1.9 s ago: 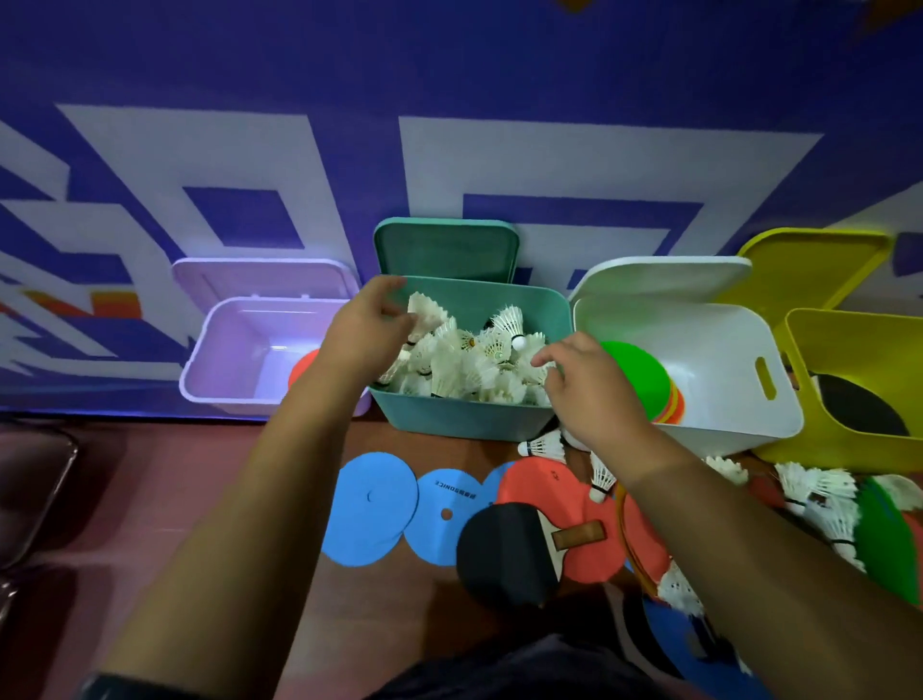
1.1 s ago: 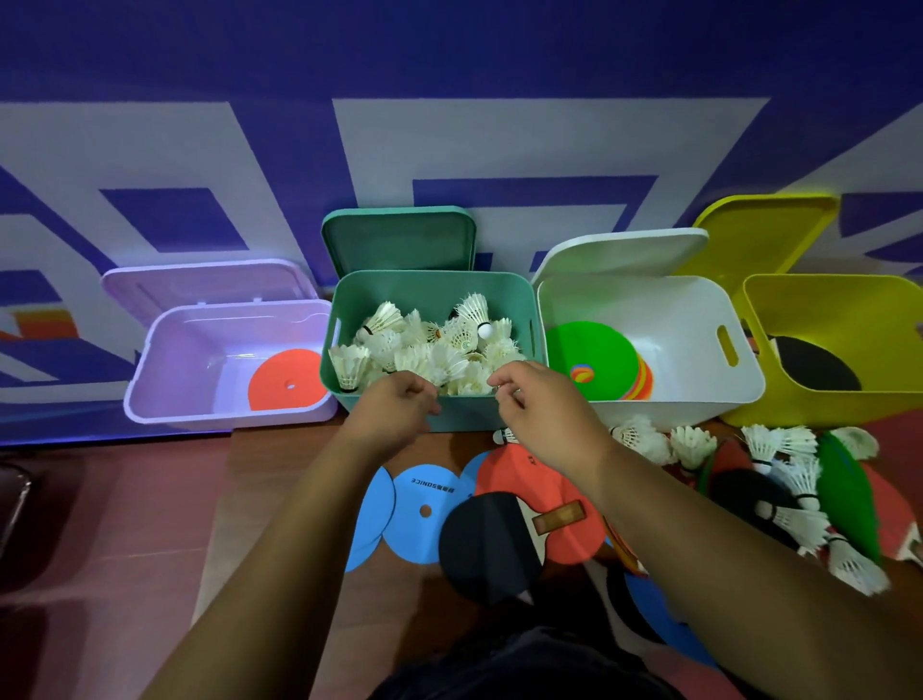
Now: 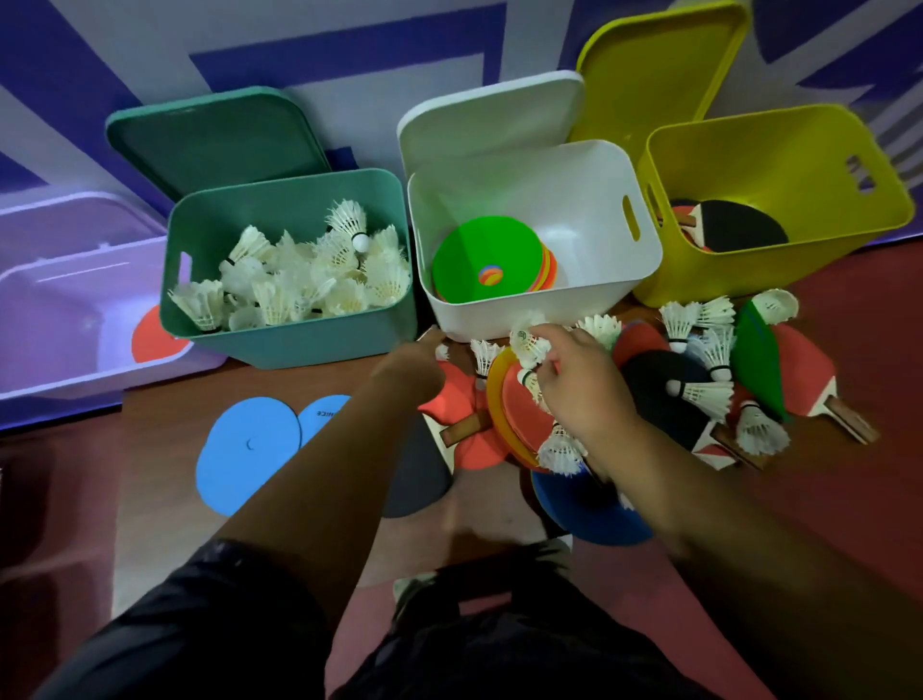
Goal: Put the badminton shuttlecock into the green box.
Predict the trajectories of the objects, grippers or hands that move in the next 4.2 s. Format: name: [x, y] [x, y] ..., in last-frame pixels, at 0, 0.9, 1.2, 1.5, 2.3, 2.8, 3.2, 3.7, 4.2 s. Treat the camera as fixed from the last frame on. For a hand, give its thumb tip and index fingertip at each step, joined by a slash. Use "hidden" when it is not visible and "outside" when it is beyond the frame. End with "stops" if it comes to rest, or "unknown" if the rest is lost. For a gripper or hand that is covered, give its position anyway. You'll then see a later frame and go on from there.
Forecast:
white shuttlecock: [436, 345] [380, 351] [357, 339] [312, 290] [275, 300] stops
white shuttlecock: [529, 343] [523, 329] [509, 335] [440, 329] [377, 284] [386, 283] stops
white shuttlecock: [560, 452] [560, 452] [560, 452] [560, 452] [560, 452] [560, 452] [560, 452] [573, 450] [541, 406]
white shuttlecock: hidden hidden hidden hidden hidden hidden [585, 405] [589, 404] [592, 367]
left hand: [432, 373]/[435, 329] [377, 376]/[374, 383] [360, 357]/[353, 369] [313, 306]/[308, 317] [221, 294]/[213, 273] [378, 337]/[388, 326] [520, 400]/[528, 401] [580, 453]/[563, 446] [524, 397]/[531, 410]
right hand: [552, 366]/[534, 330] [532, 352]/[530, 348] [524, 333]/[534, 336] [460, 320]/[462, 333] [374, 261]/[364, 262] [491, 307]/[481, 311] [600, 356]/[587, 358] [605, 401]/[596, 375] [609, 359]/[611, 365]

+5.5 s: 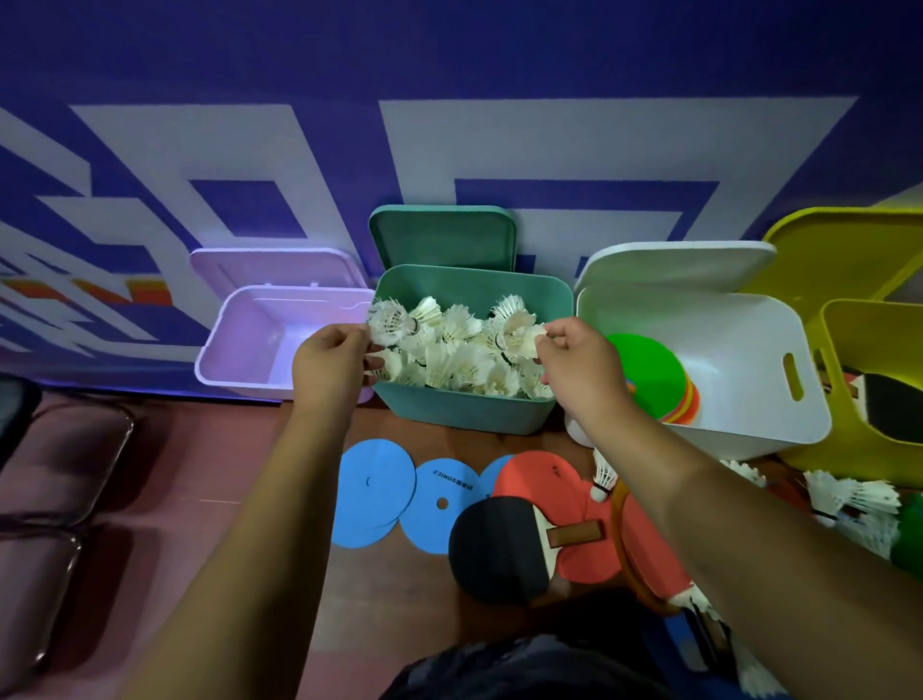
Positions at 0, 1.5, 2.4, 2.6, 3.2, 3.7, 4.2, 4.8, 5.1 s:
white shuttlecock: [389, 322] [418, 336] [418, 336] [418, 336] [418, 336] hidden hidden hidden hidden
white shuttlecock: [524, 342] [561, 385] hidden hidden hidden hidden hidden hidden hidden
pair of white shuttlecocks: [705, 506] [705, 506] [694, 495] [690, 497] [662, 481] [543, 443] [447, 402] [444, 352] [450, 353]
white shuttlecock: [718, 594] [718, 594] [718, 594] [711, 589] [670, 542] [588, 455] [560, 304] [532, 314] [532, 314]
left hand: [362, 334]/[374, 342] [635, 485]/[647, 495] [671, 529]/[669, 510] [669, 521]/[670, 504] [672, 530]/[658, 508] [576, 488]/[549, 481] [468, 447]/[457, 438] [458, 389]/[439, 391] [455, 389]/[433, 383]
right hand: [540, 339]/[536, 333] [782, 473]/[766, 462] [798, 635]/[778, 635] [775, 636]/[751, 627] [737, 593]/[726, 578] [646, 501]/[643, 495] [596, 353]/[579, 336] [461, 368]/[458, 356] [444, 380]/[447, 342]

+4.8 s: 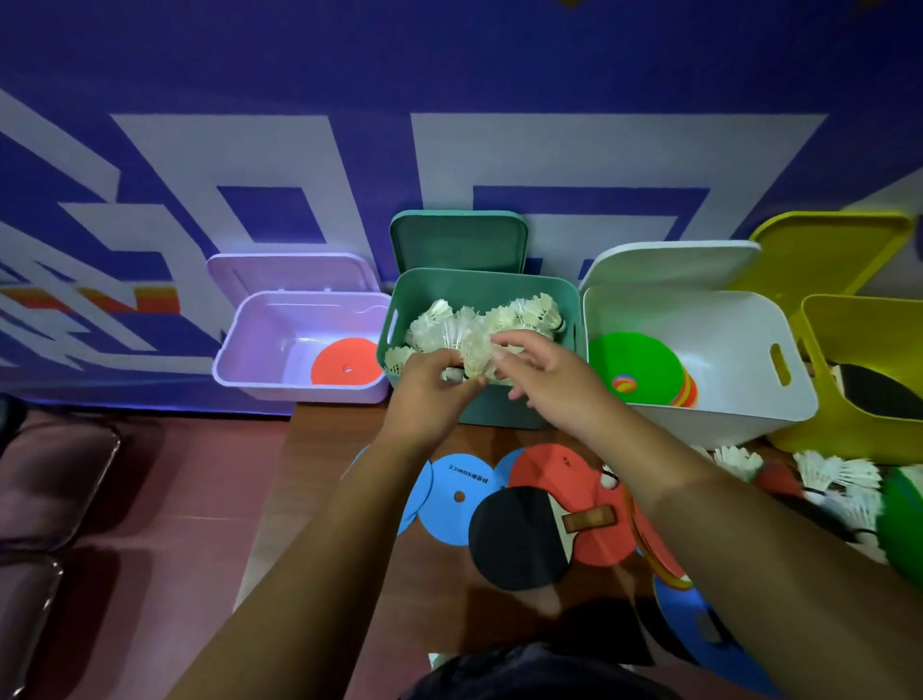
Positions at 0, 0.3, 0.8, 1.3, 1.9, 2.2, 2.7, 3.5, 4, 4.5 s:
pair of white shuttlecocks: [469, 343] [473, 345] [483, 361] [483, 361] [483, 361] hidden hidden hidden hidden hidden
white shuttlecock: [773, 633] [773, 633] [773, 633] [773, 633] [773, 633] [773, 633] [784, 638] [795, 543] [718, 453] [594, 415]
white shuttlecock: [824, 645] [824, 645] [824, 645] [824, 645] [824, 645] [824, 645] [827, 632] [829, 534] [765, 463] [649, 419]
left hand: [488, 374]/[470, 376] [482, 376]/[462, 370] [441, 370]/[442, 363] [459, 371]/[457, 376] [685, 508]/[689, 512] [767, 600]/[766, 595] [804, 620]/[798, 610] [816, 531]/[811, 528] [737, 443]/[732, 446] [613, 400]/[605, 407]
right hand: [495, 351]/[489, 341] [477, 364]/[478, 330] [548, 363]/[547, 351] [582, 378]/[573, 381] [798, 489]/[781, 486] [870, 581]/[851, 573] [888, 642]/[874, 643] [885, 537]/[879, 524] [831, 464]/[827, 455] [704, 416]/[701, 410]

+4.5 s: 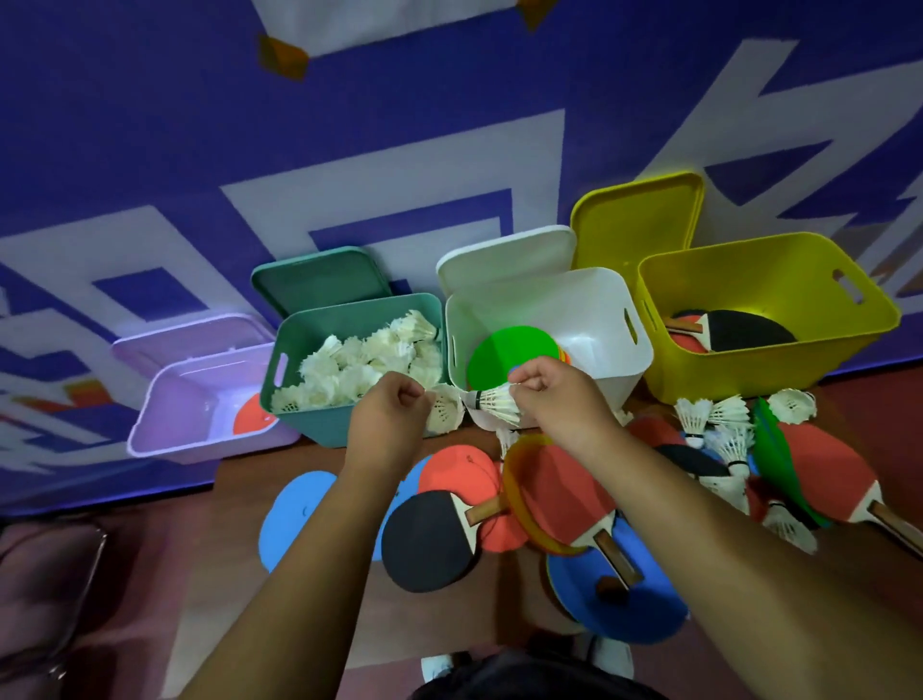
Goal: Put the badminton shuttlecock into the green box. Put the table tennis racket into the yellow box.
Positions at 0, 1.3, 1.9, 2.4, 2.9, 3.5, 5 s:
white shuttlecock: [443, 410] [340, 352] [342, 357] [342, 357] [342, 357] hidden hidden
white shuttlecock: [498, 403] [426, 336] [426, 336] [426, 336] [426, 336] hidden hidden
black and red table tennis racket: [431, 538] [431, 538] [431, 538] [418, 525] [415, 544] [490, 434] [696, 318]
red table tennis racket: [567, 495] [567, 495] [567, 495] [564, 494] [549, 472] [528, 421] [764, 285]
left hand: [429, 393]/[421, 401] [346, 375]/[352, 370] [494, 501]/[486, 480] [491, 507]/[487, 497] [439, 492]/[416, 482] [501, 450]/[510, 419] [673, 357]/[681, 361]
right hand: [517, 389]/[511, 385] [450, 379]/[440, 379] [575, 466]/[561, 471] [619, 558]/[618, 547] [576, 510]/[597, 488] [571, 425]/[580, 458] [771, 364]/[797, 353]

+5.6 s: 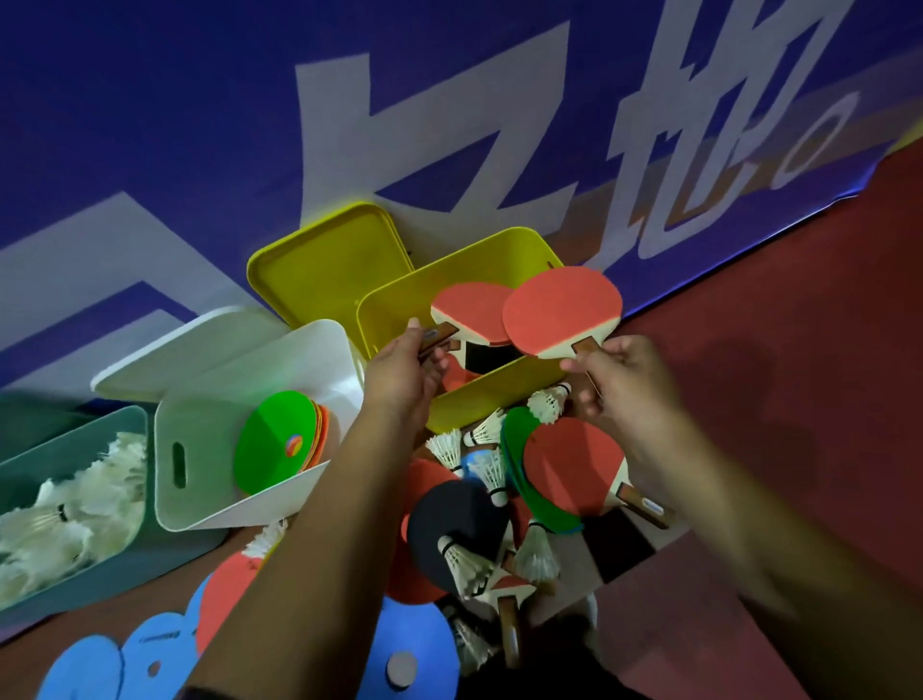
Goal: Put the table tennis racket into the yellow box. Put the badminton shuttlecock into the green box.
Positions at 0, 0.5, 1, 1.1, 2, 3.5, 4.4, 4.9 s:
white shuttlecock: [464, 564] [464, 564] [464, 564] [464, 564] [464, 564] [575, 521] [287, 503] [142, 517]
white shuttlecock: [535, 554] [535, 554] [535, 554] [535, 554] [535, 554] [539, 556] [170, 587] outside
black and red table tennis racket: [473, 315] [471, 333] [437, 367] [437, 367] [437, 367] [437, 367] [437, 367] hidden
red table tennis racket: [562, 312] [546, 312] [450, 330] [452, 332] [470, 337] stops
left hand: [419, 326]/[434, 335] [426, 355]/[430, 352] [387, 417]/[394, 407] [373, 435]/[382, 424] [421, 541]/[432, 542] [519, 559]/[520, 558] [143, 619]/[152, 642] outside
right hand: [580, 358]/[587, 361] [573, 337]/[590, 335] [488, 305]/[485, 309] [491, 311]/[484, 316] [489, 474]/[474, 476] [585, 529]/[580, 512] [265, 523]/[255, 515] [101, 557]/[97, 562]

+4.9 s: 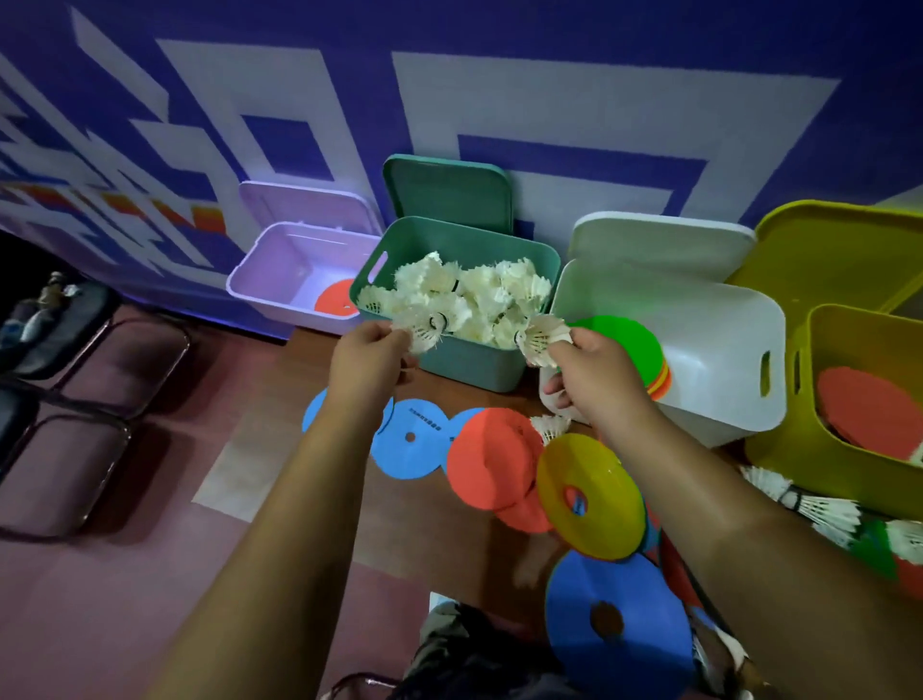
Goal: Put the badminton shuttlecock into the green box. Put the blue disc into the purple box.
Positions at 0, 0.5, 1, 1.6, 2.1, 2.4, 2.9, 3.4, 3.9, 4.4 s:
white shuttlecock: [542, 339] [466, 318] stops
white shuttlecock: [420, 326] [384, 258] [445, 246] stops
stacked flat blue discs: [320, 413] [320, 413] [320, 413] [320, 413] [346, 409] [354, 417] [386, 412] [403, 396] [452, 428] [498, 452]
flat blue disc with lettering: [410, 437] [410, 437] [410, 437] [410, 437] [410, 437] [410, 437] [416, 446] [403, 451] [458, 453] [501, 468]
left hand: [402, 337]/[407, 345] [366, 269]/[368, 272] [398, 239]/[401, 244] [335, 327]/[343, 323] [324, 405]/[309, 408] [344, 426]/[325, 425] [384, 422]/[374, 431] [391, 419]/[402, 406] [441, 439]/[445, 437] [469, 438]/[461, 434]
right hand: [558, 352]/[541, 352] [499, 300]/[492, 305] [501, 306]/[487, 309] [455, 384]/[443, 386] [436, 427]/[448, 409] [432, 440]/[438, 415] [434, 442]/[431, 420] [453, 408]/[456, 427] [474, 410]/[478, 416] [510, 443]/[534, 420]

